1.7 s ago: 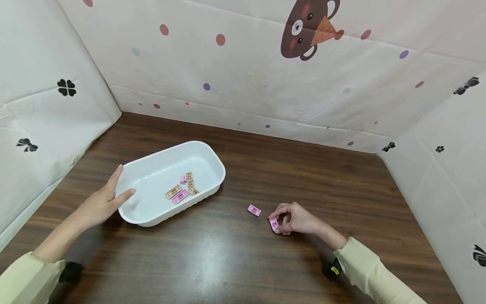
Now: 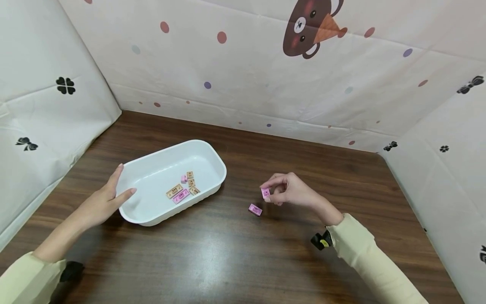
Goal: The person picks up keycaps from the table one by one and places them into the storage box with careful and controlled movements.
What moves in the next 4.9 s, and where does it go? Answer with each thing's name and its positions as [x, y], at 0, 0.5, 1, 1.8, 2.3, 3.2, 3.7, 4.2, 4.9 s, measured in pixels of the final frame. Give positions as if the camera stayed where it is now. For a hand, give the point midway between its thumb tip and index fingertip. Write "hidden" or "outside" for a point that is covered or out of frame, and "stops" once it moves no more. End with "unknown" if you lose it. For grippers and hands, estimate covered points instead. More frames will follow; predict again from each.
small pink rectangular block: [266, 193] [252, 183] [237, 176] [213, 167] [199, 167] [184, 178] [184, 180] stops
right hand: [265, 196] [251, 187] [235, 178] [211, 168] [196, 169] [182, 179] [180, 183] [184, 175] [187, 175]

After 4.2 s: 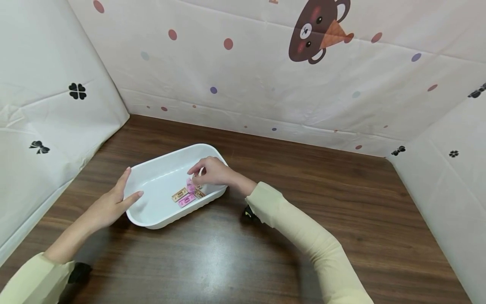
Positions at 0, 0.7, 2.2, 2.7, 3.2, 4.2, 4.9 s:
right hand: [190, 179] [193, 178] [231, 190] [243, 194] [253, 196] [261, 203] [259, 214]

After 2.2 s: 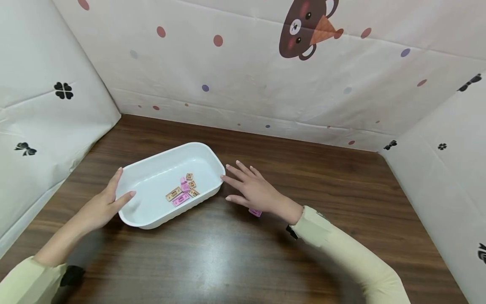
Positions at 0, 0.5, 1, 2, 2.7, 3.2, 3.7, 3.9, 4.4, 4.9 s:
small pink rectangular block: [255, 212] [255, 212] [255, 212] [255, 212] [252, 210] [254, 211] [256, 203] [256, 196] [255, 187] [246, 181]
right hand: [224, 188] [237, 192] [247, 194] [254, 201] [253, 212] [255, 216] [258, 206] [258, 200] [256, 191] [246, 184]

